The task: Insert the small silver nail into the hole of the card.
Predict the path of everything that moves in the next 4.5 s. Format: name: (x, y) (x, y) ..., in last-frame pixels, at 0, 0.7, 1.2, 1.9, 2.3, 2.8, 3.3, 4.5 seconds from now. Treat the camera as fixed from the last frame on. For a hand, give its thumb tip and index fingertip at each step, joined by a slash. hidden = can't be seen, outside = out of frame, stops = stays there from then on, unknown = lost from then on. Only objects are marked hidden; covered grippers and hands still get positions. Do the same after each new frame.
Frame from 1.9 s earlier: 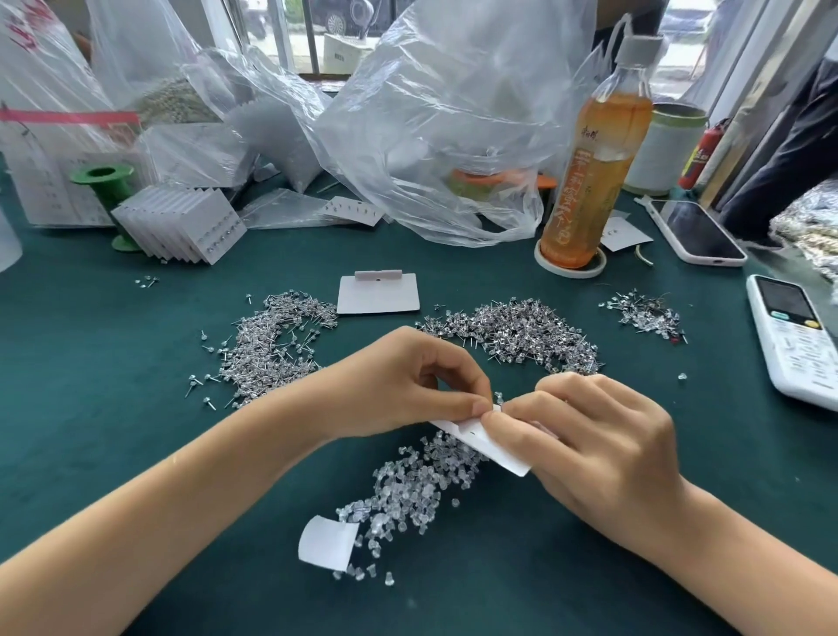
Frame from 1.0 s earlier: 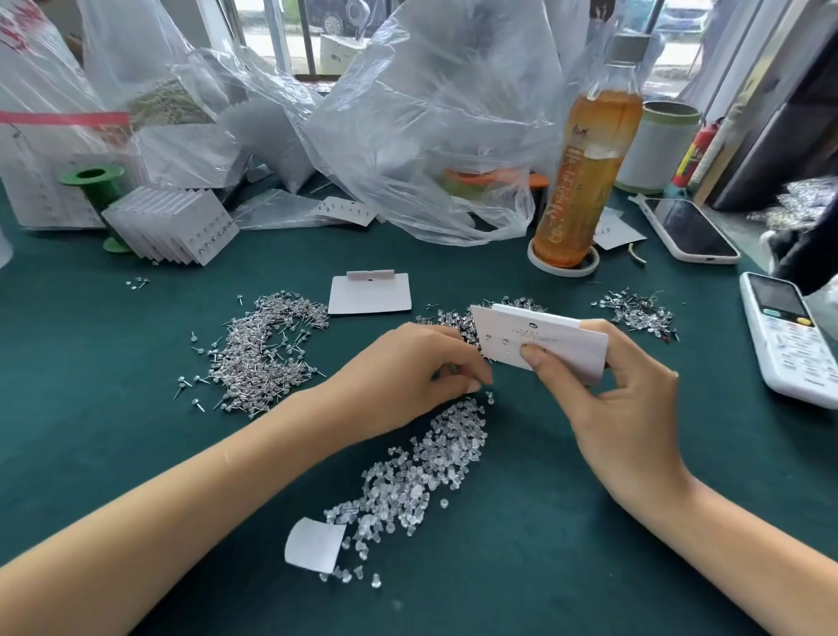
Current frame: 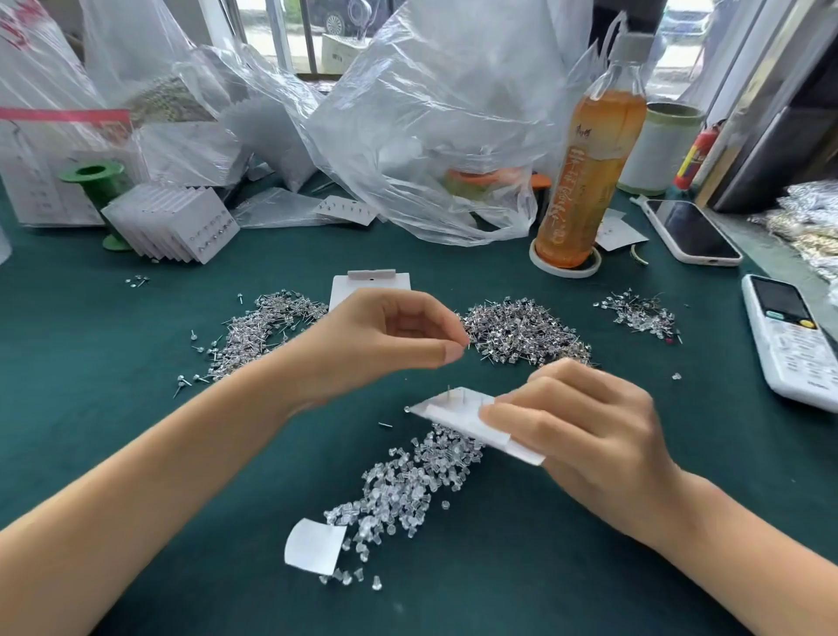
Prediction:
white earring display card: (474, 424) (465, 454) (459, 433) (478, 448) (467, 442) (465, 441) (465, 446) (474, 454)
left hand: (458, 356)/(466, 347) (478, 418)/(490, 403) (483, 416)/(492, 400) (481, 417)/(496, 403) (481, 421)/(504, 369) (477, 416)/(500, 369) (469, 417)/(503, 386) (476, 427)/(495, 401)
right hand: (515, 384)/(490, 402) (495, 402)/(482, 423) (492, 408)/(494, 418) (502, 408)/(510, 430) (487, 416)/(507, 430) (484, 420)/(507, 430) (484, 420)/(504, 433) (493, 406)/(504, 435)

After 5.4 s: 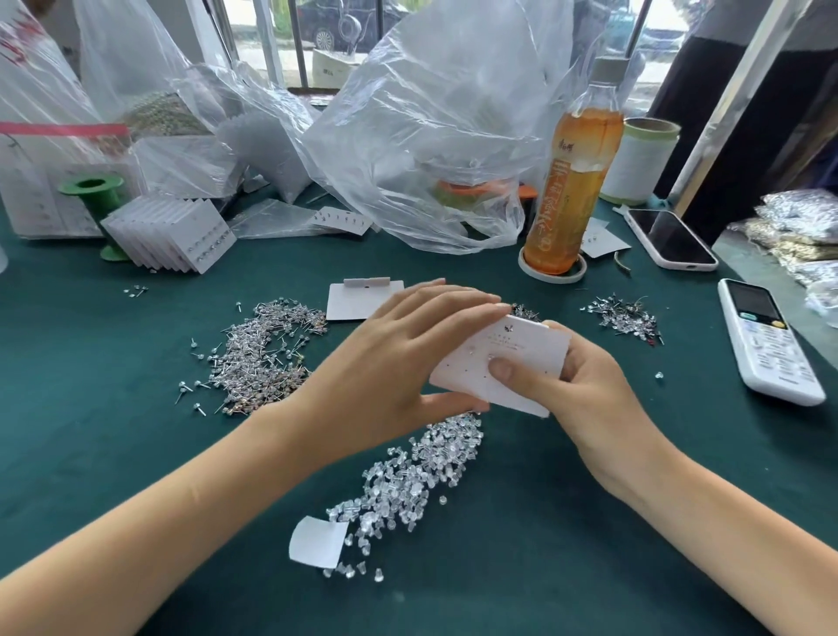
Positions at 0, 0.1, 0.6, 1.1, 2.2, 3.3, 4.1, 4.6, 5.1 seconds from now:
white earring display card: (501, 363) (490, 351) (294, 311) (302, 311) (323, 326) (299, 310) (317, 329) stops
left hand: (495, 398)/(500, 303) (486, 390)/(486, 293) (311, 341)/(281, 278) (317, 342)/(287, 281) (332, 359)/(320, 296) (314, 338)/(287, 277) (326, 364)/(313, 298) stops
right hand: (495, 370)/(499, 346) (480, 353)/(490, 329) (322, 368)/(328, 358) (319, 362)/(313, 368) (345, 322)/(339, 311) (315, 373)/(309, 374) (364, 316)/(350, 317) (364, 317)/(358, 316) (361, 293)/(345, 280)

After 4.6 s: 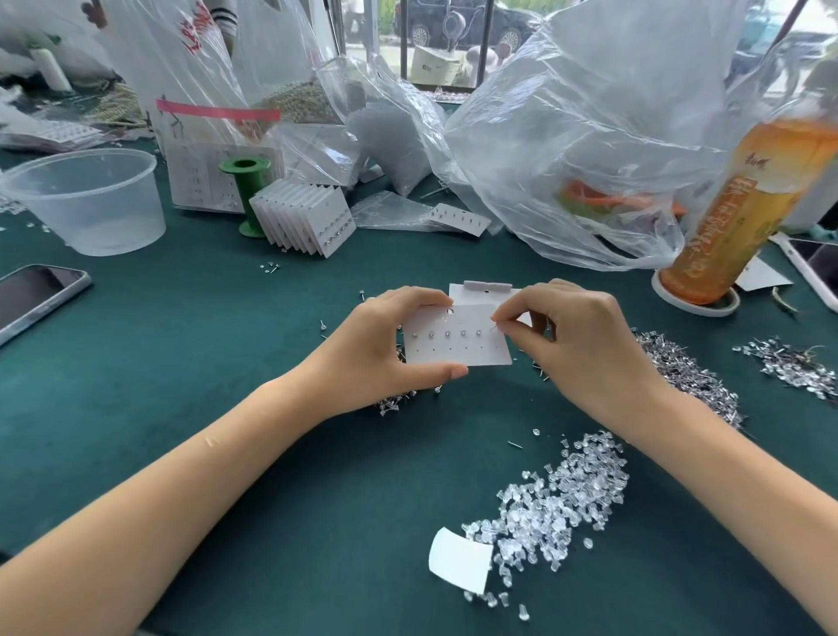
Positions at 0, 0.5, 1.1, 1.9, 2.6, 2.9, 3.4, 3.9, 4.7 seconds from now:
white earring display card: (456, 336) (458, 334) (468, 343) (681, 375) (747, 370) (727, 411) (641, 479) (641, 481) (644, 489)
left hand: (464, 371)/(455, 303) (462, 371)/(453, 301) (474, 384)/(469, 307) (529, 402)/(533, 401) (634, 437)/(637, 438) (606, 384)/(613, 391) (689, 448)/(679, 455) (681, 452)/(678, 459) (681, 470)/(685, 477)
right hand: (503, 326)/(498, 325) (507, 302)/(496, 287) (486, 330)/(490, 326) (723, 379)/(727, 362) (783, 379)/(812, 374) (758, 421)/(788, 418) (692, 462)/(695, 470) (692, 463)/(689, 469) (689, 470)/(685, 472)

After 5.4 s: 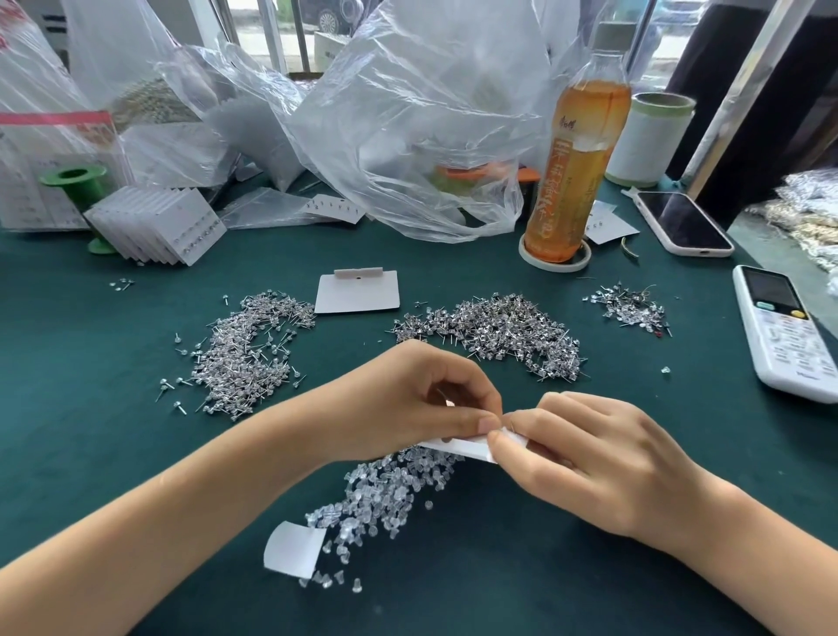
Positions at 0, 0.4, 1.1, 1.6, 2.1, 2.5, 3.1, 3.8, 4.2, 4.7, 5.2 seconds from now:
white earring display card: (469, 446) (469, 434) (466, 447) (531, 353) (523, 354) (520, 358) (459, 414) (457, 445) stops
left hand: (497, 423)/(502, 431) (494, 409)/(499, 414) (495, 424)/(497, 431) (430, 390)/(435, 389) (450, 385)/(465, 387) (453, 389)/(460, 386) (474, 348)/(473, 349) (516, 419)/(516, 429) stops
right hand: (513, 416)/(496, 422) (515, 410)/(497, 410) (502, 415)/(491, 419) (564, 363)/(574, 350) (556, 368)/(564, 353) (551, 369)/(560, 353) (520, 401)/(507, 408) (509, 410)/(490, 420) (508, 408)/(491, 420) (512, 412)/(488, 425) (508, 413)/(485, 424)

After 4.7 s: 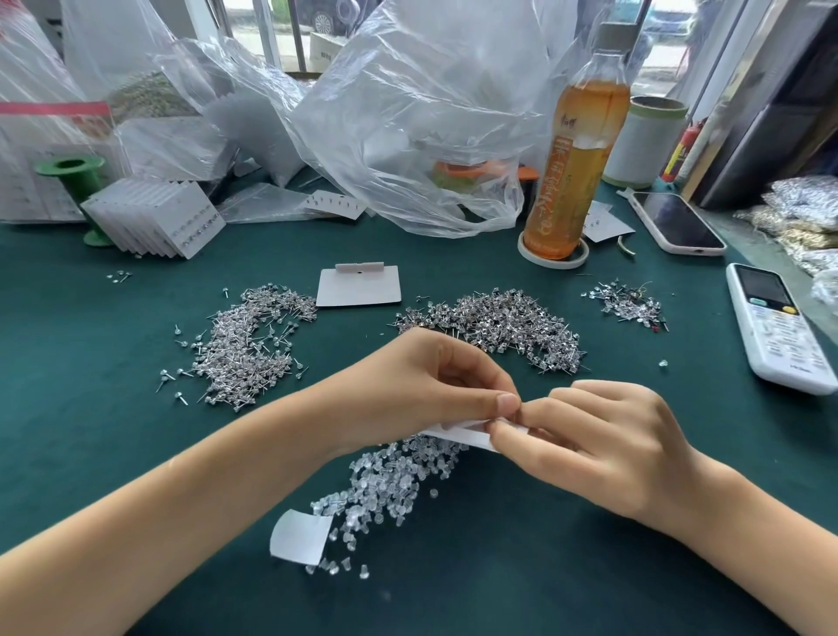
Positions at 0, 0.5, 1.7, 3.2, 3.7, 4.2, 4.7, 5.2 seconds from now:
white earring display card: (470, 434) (470, 434) (457, 417) (452, 435) (490, 342) (450, 314) (375, 302) (391, 323)
left hand: (520, 406)/(521, 415) (517, 407)/(521, 415) (507, 394)/(506, 399) (506, 409)/(506, 415) (487, 327)/(495, 270) (444, 351)/(437, 264) (380, 338)/(360, 266) (388, 355)/(371, 286)
right hand: (517, 401)/(495, 412) (514, 402)/(493, 411) (513, 401)/(499, 397) (515, 403)/(503, 414) (527, 358)/(540, 350) (491, 311)/(486, 298) (474, 352)/(471, 337) (480, 366)/(472, 356)

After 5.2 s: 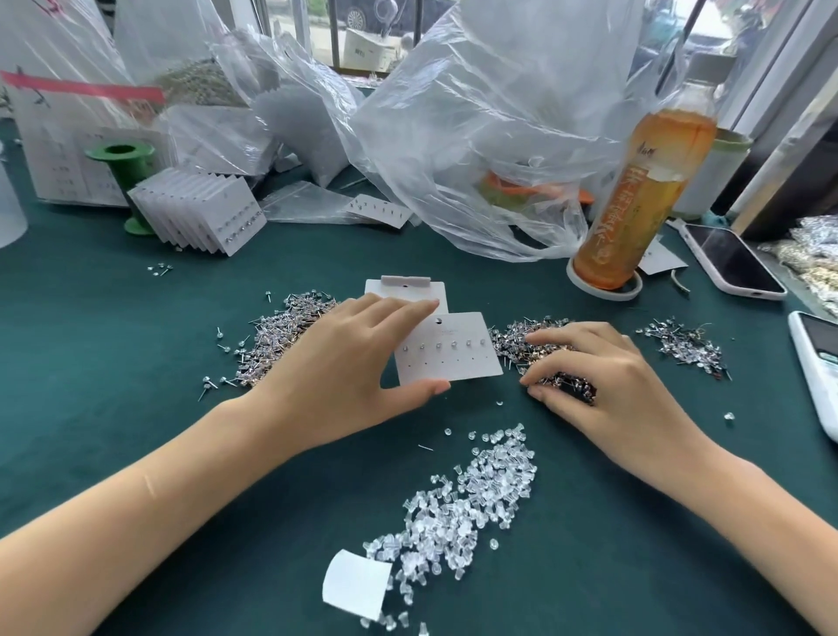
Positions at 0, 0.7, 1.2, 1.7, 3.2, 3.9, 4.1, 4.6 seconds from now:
white earring display card: (446, 349) (461, 369) (482, 390) (486, 402) (485, 393) (491, 399) (494, 399) (481, 353)
small silver stud nail: hidden hidden (488, 385) (456, 415) (445, 407) (452, 414) (453, 414) (440, 378)
small silver stud nail: hidden hidden hidden hidden (504, 381) (471, 407) (468, 398) (462, 373)
left hand: (444, 384)/(425, 307) (461, 402)/(450, 323) (488, 433)/(488, 302) (485, 435)/(496, 311) (487, 442)/(487, 310) (498, 442)/(498, 312) (501, 442)/(498, 310) (493, 402)/(465, 273)
right hand: (531, 400)/(526, 390) (536, 397)/(534, 387) (489, 398)/(497, 391) (467, 421)/(473, 420) (514, 384)/(504, 374) (466, 404)/(461, 398) (464, 410)/(464, 380) (485, 427)/(496, 435)

